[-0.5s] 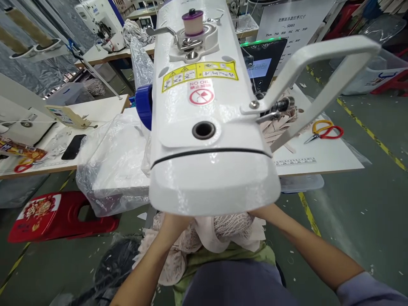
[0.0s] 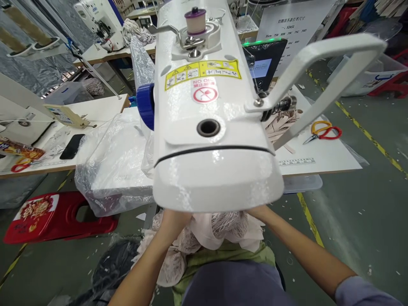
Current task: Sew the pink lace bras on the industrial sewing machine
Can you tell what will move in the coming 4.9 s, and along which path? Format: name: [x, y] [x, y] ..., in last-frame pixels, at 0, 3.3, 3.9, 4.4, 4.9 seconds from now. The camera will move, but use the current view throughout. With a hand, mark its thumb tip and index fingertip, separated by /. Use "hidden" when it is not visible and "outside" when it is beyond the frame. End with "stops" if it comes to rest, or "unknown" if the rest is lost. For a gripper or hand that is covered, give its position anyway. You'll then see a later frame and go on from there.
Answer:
pink lace bra: [222, 229] [223, 214] [230, 231] [217, 225] [221, 224]
right hand: [223, 198]/[220, 193] [234, 204]/[222, 196] [243, 239]/[243, 242] [216, 196]/[234, 206] [218, 191]/[236, 196]

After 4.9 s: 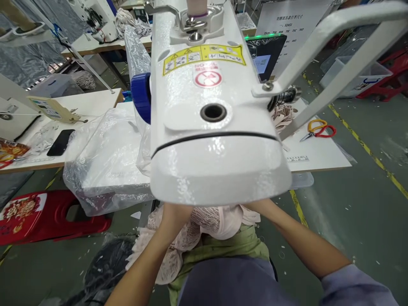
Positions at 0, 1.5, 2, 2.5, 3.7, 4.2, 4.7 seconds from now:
pink lace bra: [218, 221] [231, 198] stops
pink lace bra: hidden hidden hidden hidden [163, 254] [191, 244] [238, 261]
orange and red scissors: [319, 130] [319, 130] [285, 130] hidden hidden [288, 130] [288, 130]
left hand: [193, 183]/[190, 179] [218, 212]/[223, 201] [213, 218]/[217, 206] unknown
right hand: [214, 189]/[232, 194] [296, 138]/[299, 131] [256, 138]/[260, 132] unknown

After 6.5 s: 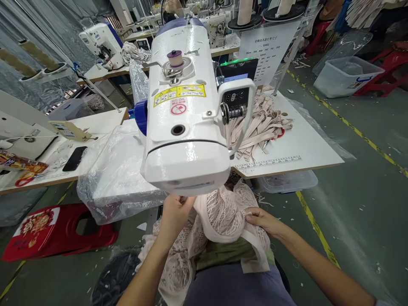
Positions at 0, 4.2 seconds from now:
pink lace bra: [224, 217] [215, 218]
left hand: [193, 195]/[179, 207] [188, 196]/[189, 196]
right hand: [244, 219]/[240, 224] [217, 194]/[232, 200]

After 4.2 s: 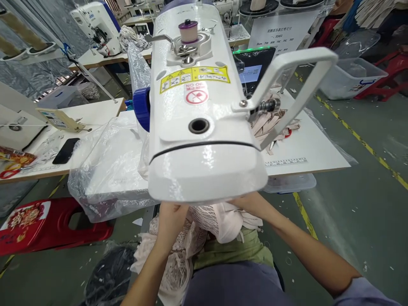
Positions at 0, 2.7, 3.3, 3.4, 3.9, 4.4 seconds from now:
pink lace bra: [218, 221] [250, 203] [250, 203] [250, 203] hidden hidden
pink lace bra: hidden [205, 247] [224, 259] [222, 242] [216, 236] [212, 227]
left hand: [188, 195]/[188, 195] [198, 230]/[197, 230] [230, 228]/[217, 241] [219, 219]/[204, 232] [197, 200]/[193, 195] [192, 199]/[187, 207]
right hand: [219, 196]/[234, 202] [202, 279]/[220, 272] [235, 238]/[228, 226] [222, 217]/[228, 225] [214, 192]/[231, 200] [225, 234]/[217, 224]

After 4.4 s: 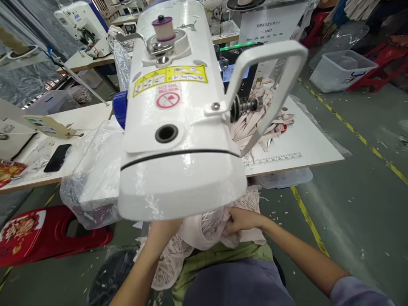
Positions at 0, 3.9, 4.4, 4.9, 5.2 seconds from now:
pink lace bra: [210, 228] [235, 254] [212, 230] [214, 229] [218, 222]
left hand: [189, 201]/[184, 209] [225, 238]/[220, 224] unknown
right hand: [224, 234]/[215, 223] [219, 238]/[222, 244] [211, 194]/[233, 196] [215, 195]/[230, 200] [227, 197]/[241, 204]

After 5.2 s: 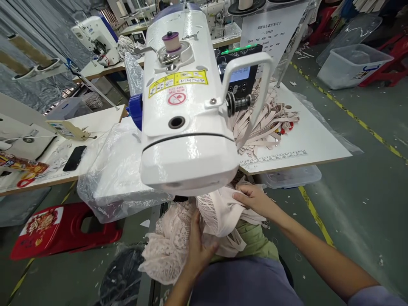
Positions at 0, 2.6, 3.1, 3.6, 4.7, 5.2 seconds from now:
pink lace bra: [222, 217] [266, 209] stops
black thread snips on red ribbon: hidden hidden hidden [288, 195] [237, 207] [229, 197]
left hand: [215, 237]/[198, 209] [195, 210]/[201, 202] [192, 204]/[196, 203] [195, 202]/[198, 202] [191, 189]/[188, 205] [192, 188]/[189, 206]
right hand: [231, 193]/[245, 201] [227, 185]/[224, 186] unknown

